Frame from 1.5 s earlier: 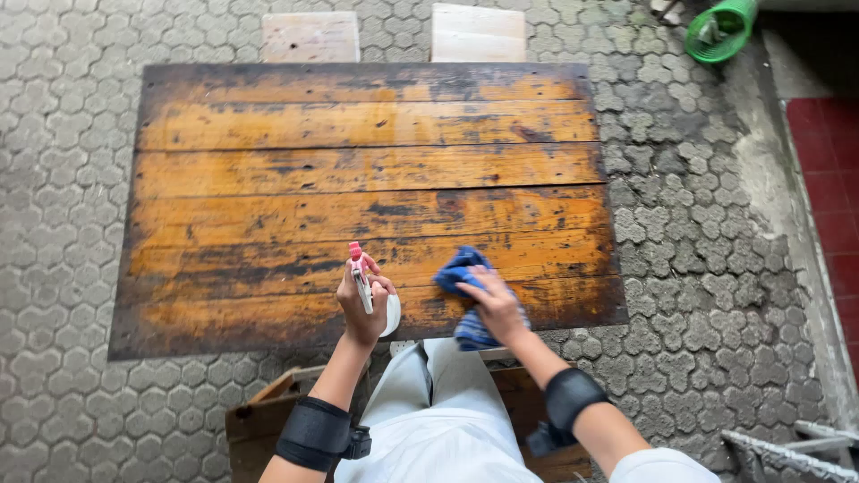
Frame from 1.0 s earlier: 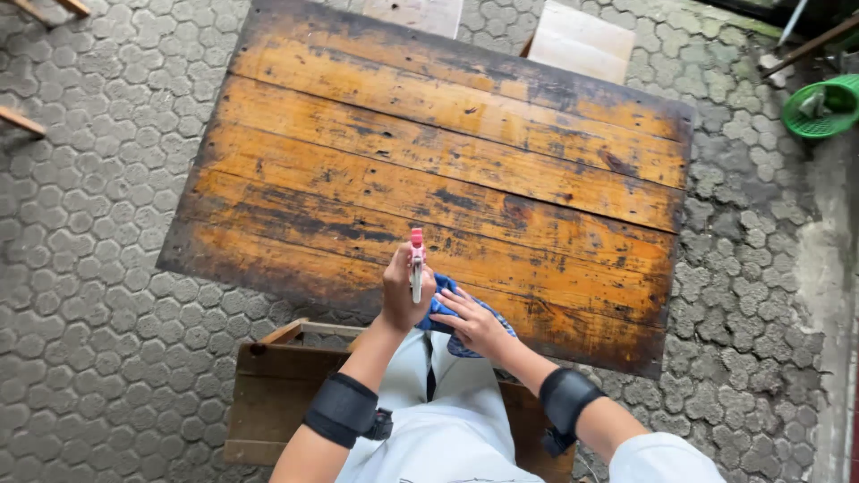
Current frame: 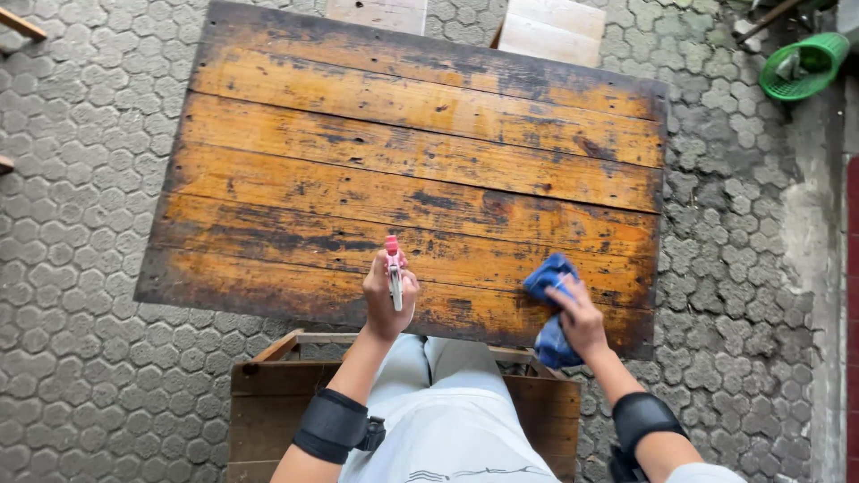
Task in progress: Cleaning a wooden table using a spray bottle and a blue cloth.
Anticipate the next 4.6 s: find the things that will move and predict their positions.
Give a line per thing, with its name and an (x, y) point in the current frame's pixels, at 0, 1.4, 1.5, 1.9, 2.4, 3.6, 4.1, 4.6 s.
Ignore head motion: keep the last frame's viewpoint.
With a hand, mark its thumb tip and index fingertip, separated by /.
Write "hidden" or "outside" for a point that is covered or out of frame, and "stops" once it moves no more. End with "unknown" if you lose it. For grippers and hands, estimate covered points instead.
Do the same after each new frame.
white spray bottle with pink nozzle: (396, 279) (369, 367) (358, 357) (288, 295) (302, 251) (348, 263) (374, 268) (336, 271)
blue checked cloth: (556, 310) (538, 293) (536, 295) (490, 309) (389, 264) (439, 221) (582, 268) (481, 298)
left hand: (407, 273)/(401, 257) (389, 358)/(385, 361) (376, 341)/(376, 340) (290, 278)/(280, 267) (309, 231)/(294, 219) (356, 247)/(348, 234) (381, 255)/(379, 243) (337, 257)/(337, 242)
right hand: (563, 313)/(543, 296) (541, 290)/(533, 262) (539, 292)/(530, 265) (497, 322)/(471, 305) (390, 263)/(355, 254) (449, 217)/(433, 189) (591, 267)/(596, 237) (491, 310)/(462, 294)

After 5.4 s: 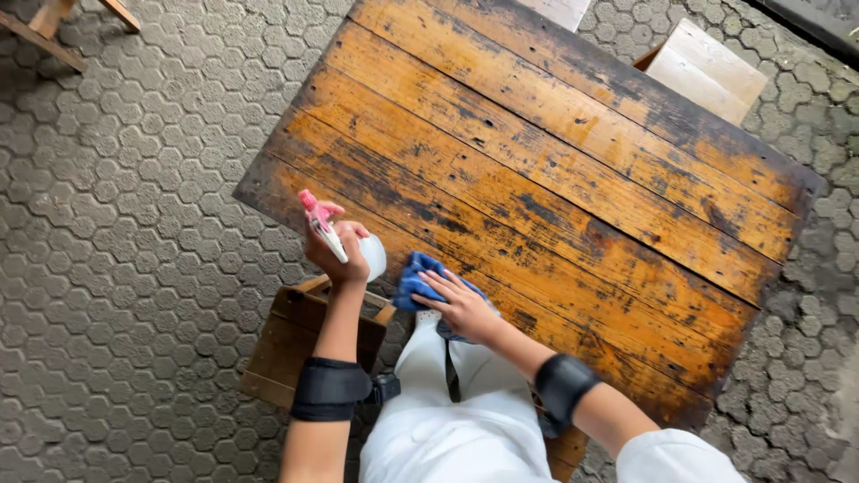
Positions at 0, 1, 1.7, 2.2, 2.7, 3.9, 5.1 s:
white spray bottle with pink nozzle: (344, 241) (379, 248) (521, 300) (581, 320) (691, 384) (702, 368) (704, 355)
blue checked cloth: (434, 288) (539, 322) (579, 307) (631, 321) (631, 321) (667, 261) (588, 243)
left hand: (346, 223)/(336, 207) (385, 230)/(375, 208) (539, 289)/(542, 272) (604, 333)/(601, 295) (666, 382)/(688, 315) (597, 284)/(615, 279) (582, 272)/(595, 229)
right hand: (446, 313)/(409, 293) (538, 328)/(517, 306) (598, 286)/(619, 265) (569, 334)/(623, 284) (736, 380)/(714, 350) (714, 355)/(732, 337) (708, 342)/(728, 324)

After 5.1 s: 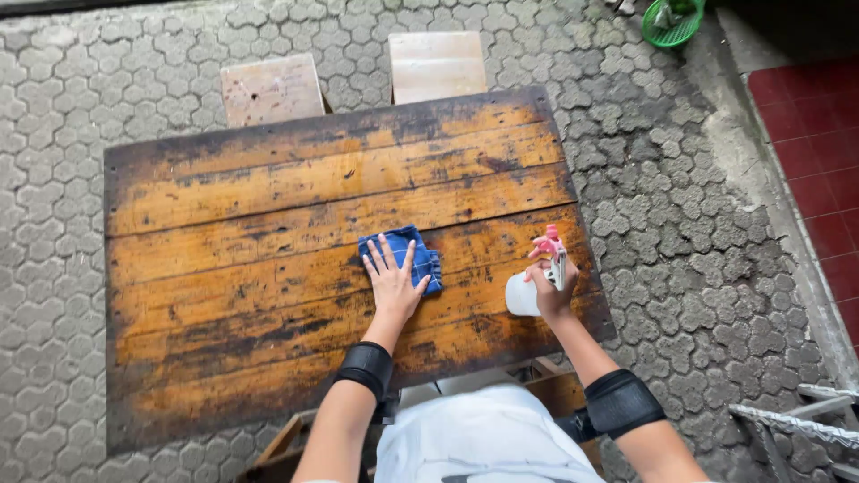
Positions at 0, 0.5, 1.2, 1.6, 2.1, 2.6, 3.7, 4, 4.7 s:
white spray bottle with pink nozzle: (540, 278) (522, 280) (477, 342) (477, 345) (492, 320) (547, 299) (542, 239) (542, 224) (548, 206)
blue checked cloth: (400, 262) (336, 339) (281, 383) (352, 358) (406, 327) (398, 272) (488, 166) (493, 145) (504, 162)
left hand: (429, 278)/(411, 240) (360, 358)/(347, 318) (316, 381)/(289, 350) (371, 373)/(374, 333) (409, 351)/(431, 316) (414, 290)/(415, 255) (503, 186)/(491, 156) (509, 166)/(500, 135) (522, 182)/(516, 152)
right hand: (535, 266)/(536, 243) (516, 271)/(510, 250) (461, 348)/(436, 326) (470, 345)/(448, 322) (484, 320)/(470, 294) (536, 278)/(534, 271) (544, 230)/(546, 212) (537, 216)/(540, 198) (545, 204)/(547, 183)

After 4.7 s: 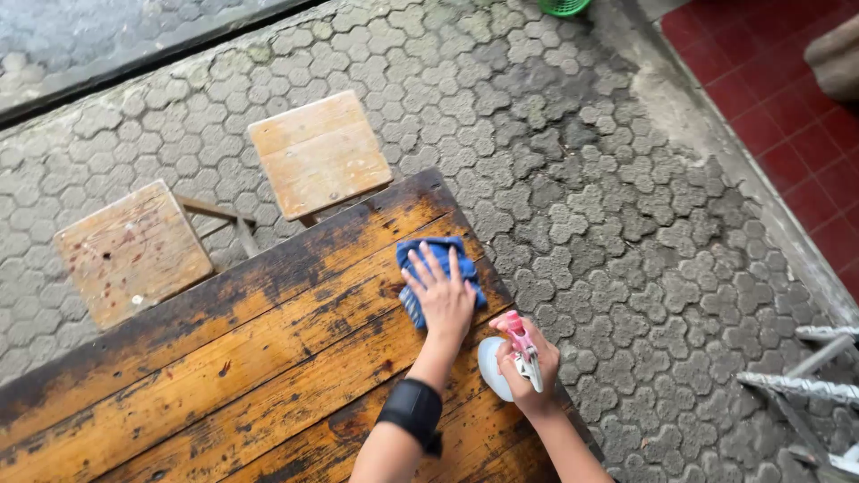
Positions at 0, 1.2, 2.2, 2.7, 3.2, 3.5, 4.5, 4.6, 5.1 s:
white spray bottle with pink nozzle: (511, 361) (515, 360) (520, 369) outside outside outside (546, 411) (543, 404) (544, 396)
blue checked cloth: (438, 280) (377, 212) (344, 296) outside outside outside (387, 320) (373, 303) (361, 285)
left hand: (468, 281)/(449, 247) (404, 214)/(394, 180) (370, 300)/(354, 265) outside/(366, 467) outside outside (400, 298)/(374, 277) (385, 276)/(357, 256) (378, 272)/(346, 245)
right hand: (507, 355)/(500, 328) (509, 353)/(509, 321) (512, 352)/(509, 329) outside/(529, 479) outside outside (542, 396)/(530, 373) (536, 389)/(522, 365) (540, 384)/(534, 361)

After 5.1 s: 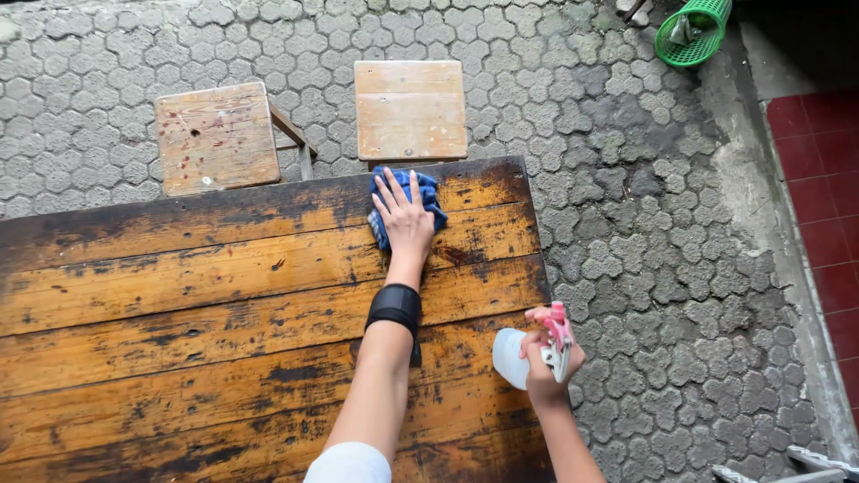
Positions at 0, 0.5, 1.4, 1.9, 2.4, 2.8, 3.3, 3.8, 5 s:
white spray bottle with pink nozzle: (533, 352) (536, 385) (535, 382) (538, 317) (541, 327) (581, 387) (593, 401) (572, 370) (523, 432)
blue checked cloth: (405, 209) (427, 382) (451, 300) (437, 175) (470, 235) (498, 371) (420, 415) (453, 382) (366, 454)
left hand: (424, 205)/(408, 167) (446, 403)/(451, 356) (460, 295)/(470, 269) (447, 156)/(445, 129) (482, 237)/(487, 207) (513, 386)/(530, 360) (429, 439)/(453, 401) (464, 389)/(483, 360) (380, 449)/(385, 416)
right hand: (532, 342)/(536, 319) (538, 364)/(542, 344) (536, 365)/(540, 345) (541, 304)/(542, 280) (543, 314)/(540, 293) (578, 371)/(588, 354) (598, 385)/(604, 371) (570, 357)/(569, 339) (520, 414)/(520, 393)

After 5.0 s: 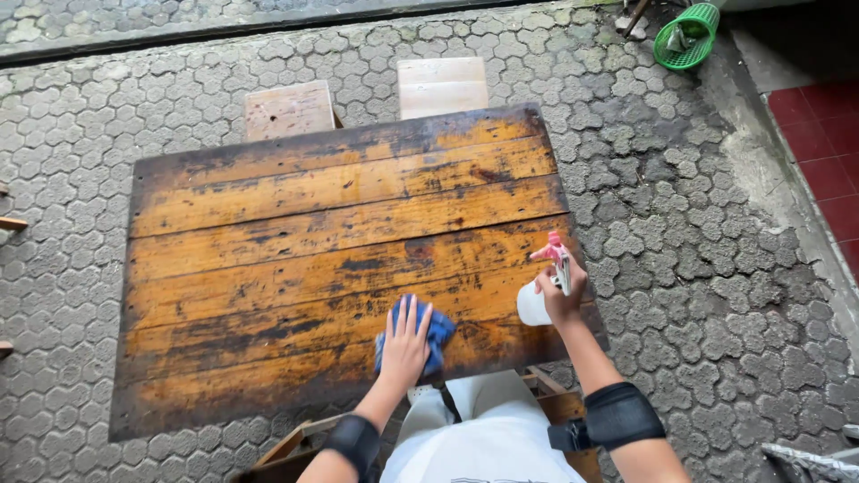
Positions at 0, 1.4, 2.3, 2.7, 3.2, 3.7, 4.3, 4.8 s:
white spray bottle with pink nozzle: (546, 286) (526, 288) (535, 298) (531, 294) (531, 287) (527, 290) (519, 300) (493, 324)
blue checked cloth: (413, 338) (422, 255) (422, 327) (418, 269) (404, 292) (374, 333) (380, 328) (381, 323)
left hand: (425, 338)/(428, 303) (436, 248)/(439, 221) (438, 336)/(441, 303) (429, 264)/(434, 237) (419, 297)/(423, 264) (392, 337)/(390, 301) (396, 332)/(397, 297) (397, 330)/(399, 297)
right hand: (543, 273)/(540, 252) (523, 272)/(517, 246) (533, 283)/(530, 267) (527, 280)/(527, 261) (528, 271)/(525, 251) (528, 275)/(524, 254) (518, 287)/(519, 261) (493, 308)/(497, 290)

